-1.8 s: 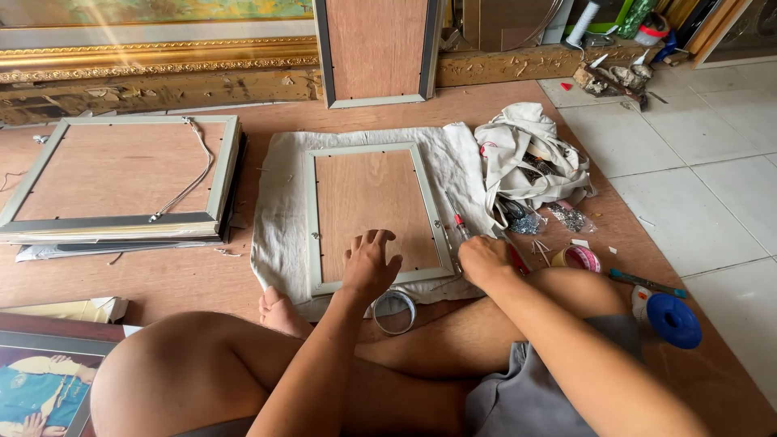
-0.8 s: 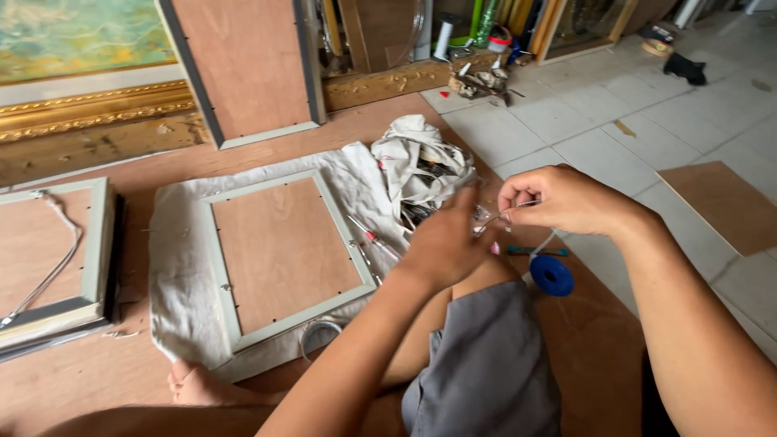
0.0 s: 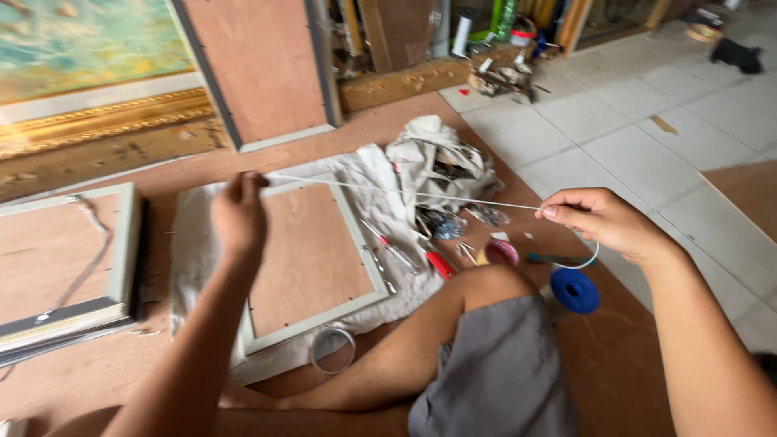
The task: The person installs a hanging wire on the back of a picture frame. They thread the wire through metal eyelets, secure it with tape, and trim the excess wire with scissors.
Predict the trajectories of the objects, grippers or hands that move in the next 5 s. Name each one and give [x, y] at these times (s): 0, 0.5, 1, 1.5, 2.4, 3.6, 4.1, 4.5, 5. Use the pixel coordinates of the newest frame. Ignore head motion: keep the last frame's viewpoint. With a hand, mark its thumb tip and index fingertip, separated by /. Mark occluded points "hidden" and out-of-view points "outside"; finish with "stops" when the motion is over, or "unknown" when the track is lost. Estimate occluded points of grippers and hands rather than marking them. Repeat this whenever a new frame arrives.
white hanging cord: [413, 194] [299, 249] [339, 257] [558, 258] [462, 223] [465, 227] [481, 232] [496, 238] [585, 221]
red utility knife: [438, 262] [438, 262] [438, 262] [438, 262] [438, 262] hidden [462, 242] [549, 236] [620, 223]
left hand: [250, 174]/[267, 185] [158, 273]/[167, 274] [228, 251]/[224, 237] [523, 209]/[527, 222] [363, 188]/[361, 195] [477, 210]/[473, 208] [499, 191]/[495, 192] [510, 201]/[500, 203] [581, 219]/[574, 232]
right hand: [548, 212]/[537, 219] [414, 211]/[414, 210] [426, 219]/[425, 222] [572, 213]/[574, 220] [515, 231]/[505, 232] [425, 248]/[431, 252] [463, 251]/[464, 243] [547, 253]/[557, 237] [619, 239]/[626, 217]

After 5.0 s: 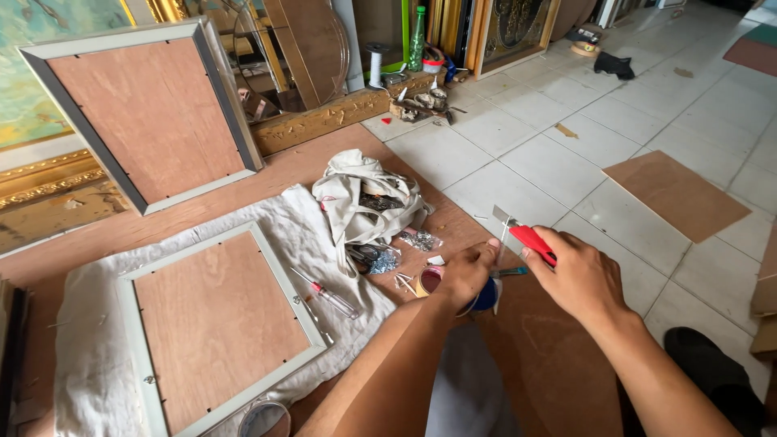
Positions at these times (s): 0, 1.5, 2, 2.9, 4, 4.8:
light grey picture frame with plywood back: [218, 331] [218, 331] [218, 331] [218, 331] [243, 307] [232, 310]
white hanging cord: [503, 239] [220, 298] [244, 314] [223, 403] stops
left hand: [497, 239]/[496, 250] [210, 301]/[200, 283] [239, 356]/[230, 344] [217, 340]/[224, 338] [186, 388]/[176, 388] [180, 386]/[189, 374]
right hand: [531, 256]/[535, 233] [223, 287]/[220, 310] [237, 322]/[232, 327] [228, 364]/[231, 389] [234, 339]/[236, 340] [201, 350]/[201, 358]

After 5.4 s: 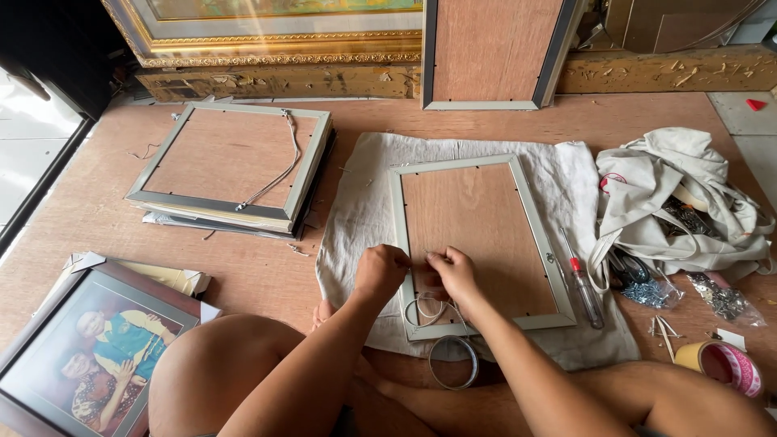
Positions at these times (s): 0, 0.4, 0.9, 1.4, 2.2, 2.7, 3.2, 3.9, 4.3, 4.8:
light grey picture frame with plywood back: [475, 243] [475, 243] [475, 243] [475, 243] [468, 249] [464, 255] [464, 255] [464, 255] [470, 259] [458, 250]
white hanging cord: [426, 310] [423, 308] [422, 311] [422, 310] [446, 287] [443, 298] [445, 315] [460, 272] [493, 280] [456, 254]
left hand: [403, 270]/[411, 265] [402, 271]/[409, 264] [402, 272]/[412, 265] [398, 275]/[405, 270] [411, 274]/[415, 273] [425, 273]/[433, 271] [447, 281]/[450, 278] [429, 242]/[438, 260] [432, 247]/[437, 273] [382, 217]/[390, 240]
right hand: [430, 253]/[430, 255] [408, 274]/[424, 279] [408, 273]/[419, 279] [412, 273]/[413, 272] [468, 273]/[465, 266] [484, 280]/[483, 265] [455, 298]/[459, 258] [502, 274]/[513, 244] [568, 273]/[590, 240] [534, 264]/[547, 243]

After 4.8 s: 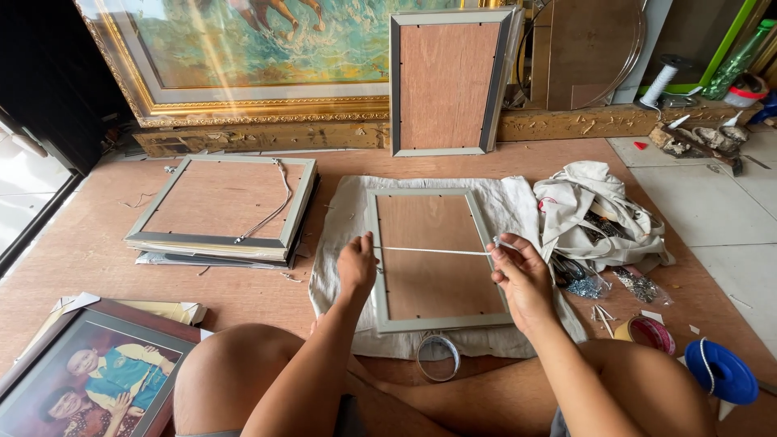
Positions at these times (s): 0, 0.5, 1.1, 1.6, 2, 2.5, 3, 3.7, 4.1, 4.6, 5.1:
light grey picture frame with plywood back: [435, 256] [416, 263] [408, 264] stops
white hanging cord: [435, 251] [431, 258] [401, 294] [401, 295] [401, 296] [406, 297] [406, 298] [402, 296] [410, 277] stops
left hand: [371, 233]/[378, 254] [377, 249]/[374, 266] [468, 268]/[476, 265] [470, 274]/[474, 279] [470, 273]/[473, 274] [470, 276]/[468, 273] [470, 276]/[470, 272] [467, 274]/[470, 273] [479, 252]/[478, 253] [471, 263]/[476, 259] [472, 285]/[471, 275]
right hand: [494, 251]/[502, 236] [489, 253]/[493, 245] [495, 269]/[492, 272] [493, 278]/[493, 283] [492, 275]/[492, 280] [479, 276]/[482, 268] [480, 284]/[486, 269] [472, 275]/[480, 262] [479, 264]/[476, 261] [478, 264]/[483, 255] [477, 286]/[479, 283]

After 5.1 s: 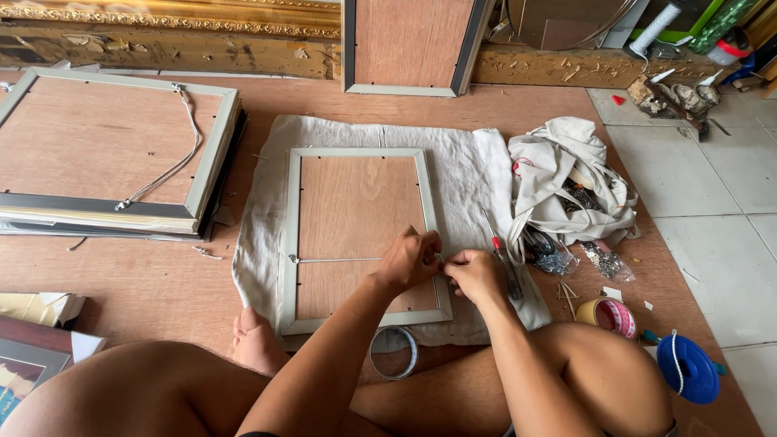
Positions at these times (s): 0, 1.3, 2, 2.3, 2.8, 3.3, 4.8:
left hand: [437, 265]/[436, 254] [431, 245]/[437, 242] [433, 244]/[435, 243] [427, 258]/[436, 255] [430, 252]/[432, 254] [428, 247]/[436, 242] [429, 255]/[435, 252]
right hand: [443, 267]/[444, 262] [436, 256]/[442, 258] [433, 251]/[435, 244] [439, 253]/[440, 248] [448, 259]/[446, 250] stops

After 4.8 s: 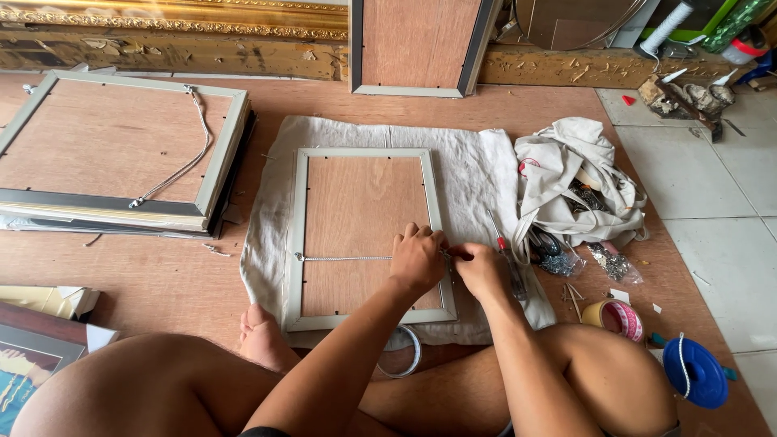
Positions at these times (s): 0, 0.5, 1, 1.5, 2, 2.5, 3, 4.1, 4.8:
left hand: [435, 256]/[441, 253] [443, 251]/[446, 248] [440, 248]/[441, 246] [440, 246]/[444, 247] [441, 255]/[442, 249] [434, 249]/[432, 236] [436, 252]/[427, 230] [435, 251]/[442, 233] [441, 252]/[449, 243]

